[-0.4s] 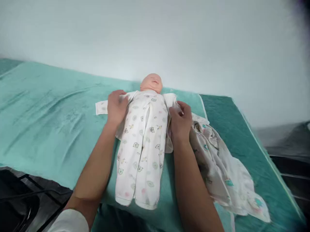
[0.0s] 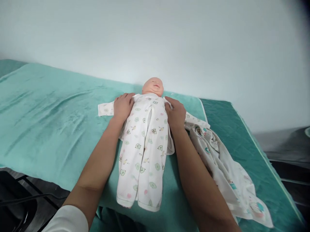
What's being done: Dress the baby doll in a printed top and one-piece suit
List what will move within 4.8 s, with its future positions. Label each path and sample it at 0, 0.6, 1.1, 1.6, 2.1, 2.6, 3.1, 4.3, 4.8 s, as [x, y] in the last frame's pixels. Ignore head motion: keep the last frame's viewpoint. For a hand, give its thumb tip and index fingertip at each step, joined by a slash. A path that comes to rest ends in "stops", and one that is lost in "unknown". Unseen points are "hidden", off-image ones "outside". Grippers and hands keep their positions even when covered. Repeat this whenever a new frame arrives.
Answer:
baby doll: [148, 119] [148, 118] [147, 119] [147, 121] [146, 120] [155, 120] [147, 119] [142, 111] [137, 115]
white baby top with pale green print: [167, 113] [173, 114] [173, 126] [170, 109] [119, 117] [123, 121] [121, 123] [179, 127] [174, 126]
left hand: [132, 99]/[135, 95] [126, 101]/[135, 96] [127, 105]/[133, 98] [123, 108]/[126, 100] [118, 104]/[119, 97] [113, 108]/[113, 92] [122, 107]/[122, 100] [171, 115]/[172, 113] [154, 103]/[158, 99]
right hand: [167, 104]/[163, 98] [178, 106]/[169, 94] [170, 113]/[168, 108] [128, 105]/[127, 103] [128, 105]/[128, 101] [139, 99]/[140, 97] [145, 97]/[141, 92] [181, 109]/[176, 112] [186, 109]/[183, 111]

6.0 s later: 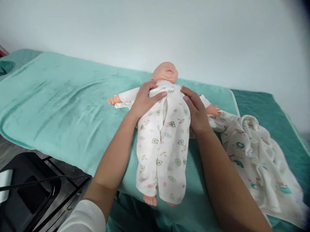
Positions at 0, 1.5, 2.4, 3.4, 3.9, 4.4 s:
baby doll: [165, 110] [166, 100] stops
white baby pants with pale green print: [163, 143] [163, 149] [161, 139] [160, 149] [162, 149] [160, 153]
left hand: [164, 93]/[160, 88] [167, 99]/[151, 108] [161, 103]/[155, 108] [151, 128]/[150, 128] [155, 163]/[149, 158] [153, 174]/[147, 160]
right hand: [184, 99]/[180, 92] [175, 127]/[185, 123] [184, 111]/[190, 119] [170, 155]/[179, 156] [171, 151]/[177, 143] [159, 190]/[170, 178]

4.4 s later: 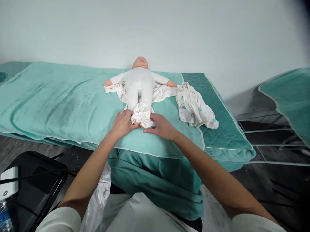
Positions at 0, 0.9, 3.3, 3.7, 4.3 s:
baby doll: [139, 82] [139, 82] [92, 77] [89, 79] [89, 79]
white baby pants with pale green print: [142, 115] [151, 147] [118, 113] [118, 113] [144, 96]
white baby top with pale green print: [160, 93] [160, 93] [160, 93] [160, 93] [144, 81]
left hand: [139, 126]/[134, 117] [108, 178]/[127, 146] [85, 79]/[88, 84] [84, 86]/[81, 85] [136, 100]/[143, 97]
right hand: [143, 129]/[148, 122] [179, 100]/[197, 89] unknown

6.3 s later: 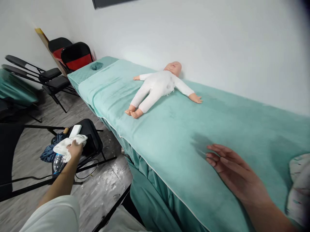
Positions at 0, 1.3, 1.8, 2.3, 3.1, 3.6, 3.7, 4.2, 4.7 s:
white baby pants with pale green print: [67, 147] hidden [87, 144] stops
white baby top with pale green print: [74, 141] hidden [89, 136] stops
white baby top with teal print: [300, 187] [300, 187] outside [216, 150] [218, 135] [226, 142] [221, 143] [216, 139] [217, 138]
white one-piece suit with teal print: outside outside outside [298, 195] [254, 148] [278, 140] [260, 135] outside [252, 148]
right hand: [220, 155]/[215, 146] [243, 168]/[240, 160] outside [228, 150]/[234, 139] [268, 127]/[280, 117] outside/[302, 115] [274, 130]/[270, 115] outside [258, 148]/[262, 135]

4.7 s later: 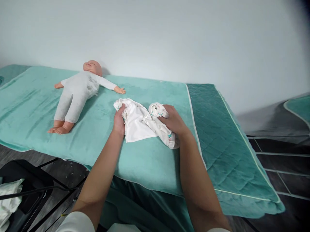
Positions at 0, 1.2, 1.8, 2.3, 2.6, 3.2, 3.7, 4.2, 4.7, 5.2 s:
white baby top with teal print: [138, 121] [144, 124] [142, 121] [143, 125] [143, 126] [142, 122] [154, 124] [146, 131] [141, 128] [142, 115]
white one-piece suit with teal print: [160, 117] [205, 123] [210, 129] stops
left hand: [127, 104]/[128, 102] [130, 104]/[129, 103] [127, 104]/[129, 103] [127, 107]/[127, 106] [127, 107]/[127, 107] [114, 103]/[115, 96] [97, 97]/[105, 85] [110, 106]/[107, 106] [131, 114]/[131, 108] [137, 103]/[133, 95]
right hand: [159, 117]/[158, 108] [187, 121]/[190, 109] [151, 107]/[151, 108] [175, 121]/[177, 115] [176, 123]/[178, 116] [160, 102]/[160, 101] [226, 109]/[213, 101] [183, 111]/[177, 106] [147, 116]/[153, 108] [148, 105]/[153, 97]

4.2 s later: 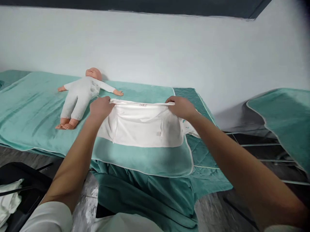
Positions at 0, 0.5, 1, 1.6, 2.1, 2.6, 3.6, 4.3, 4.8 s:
white baby top with teal print: [143, 124] [138, 123] [139, 113] [138, 115] [137, 114] [137, 114] [140, 113] [139, 115] [139, 115]
left hand: [113, 104]/[110, 105] [129, 112]/[129, 108] [134, 103]/[130, 97] [134, 107]/[129, 102] [133, 118]/[129, 111] [109, 119]/[104, 114] [132, 123]/[132, 124] [120, 122]/[122, 120] [138, 127]/[134, 130]
right hand: [171, 107]/[166, 104] [143, 113]/[147, 107] [143, 104]/[147, 98] [143, 110]/[145, 104] [142, 121]/[144, 114] [141, 133]/[143, 123] [133, 101]/[135, 99] [131, 106]/[130, 104] [161, 107]/[160, 104]

